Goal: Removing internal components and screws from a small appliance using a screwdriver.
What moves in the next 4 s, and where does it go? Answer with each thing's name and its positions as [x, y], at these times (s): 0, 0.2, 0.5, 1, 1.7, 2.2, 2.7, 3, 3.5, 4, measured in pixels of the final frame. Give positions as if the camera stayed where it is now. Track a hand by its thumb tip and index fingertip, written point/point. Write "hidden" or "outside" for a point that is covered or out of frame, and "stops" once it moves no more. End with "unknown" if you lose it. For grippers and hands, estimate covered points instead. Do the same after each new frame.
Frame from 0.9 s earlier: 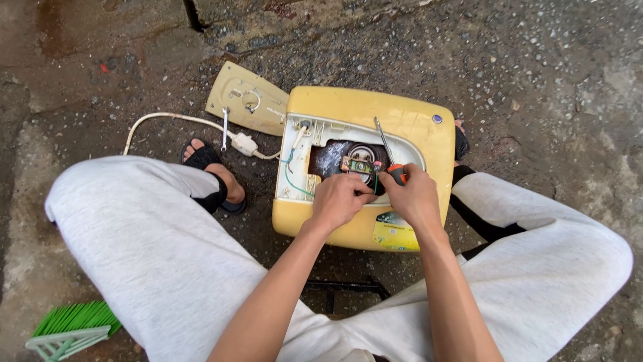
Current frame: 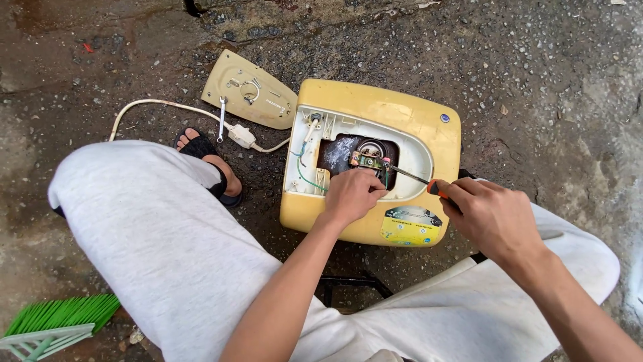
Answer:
screwdriver with orange and black handle: [426, 183] [424, 172] [400, 156] [404, 152] [407, 156] [410, 158] [390, 159] [410, 152] [416, 157] [421, 158]
right hand: [449, 199]/[442, 184] [442, 182]/[428, 166] [427, 144]/[432, 153] [418, 147]/[425, 133] [438, 155]/[430, 145] [436, 164]/[441, 154] [413, 149]/[423, 156] [409, 139]/[444, 141] [459, 159]/[421, 152] [443, 166]/[435, 157]

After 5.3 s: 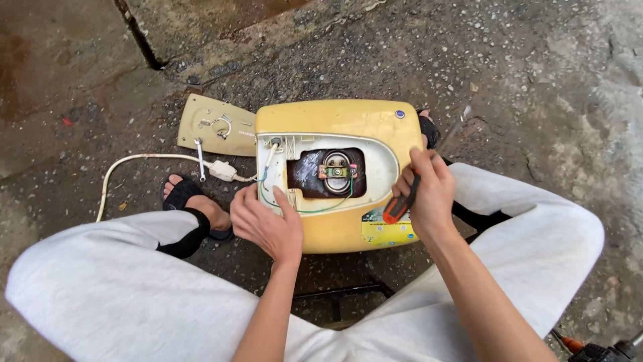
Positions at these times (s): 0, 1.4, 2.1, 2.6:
screwdriver with orange and black handle: [426, 165] [322, 115] [312, 134] [320, 103]
left hand: [276, 188]/[259, 186] [243, 187]/[234, 191] [249, 188]/[238, 193] [250, 187]/[241, 194]
right hand: [416, 148]/[421, 171] [305, 110]/[329, 124] [295, 133]/[322, 141] [301, 110]/[328, 114]

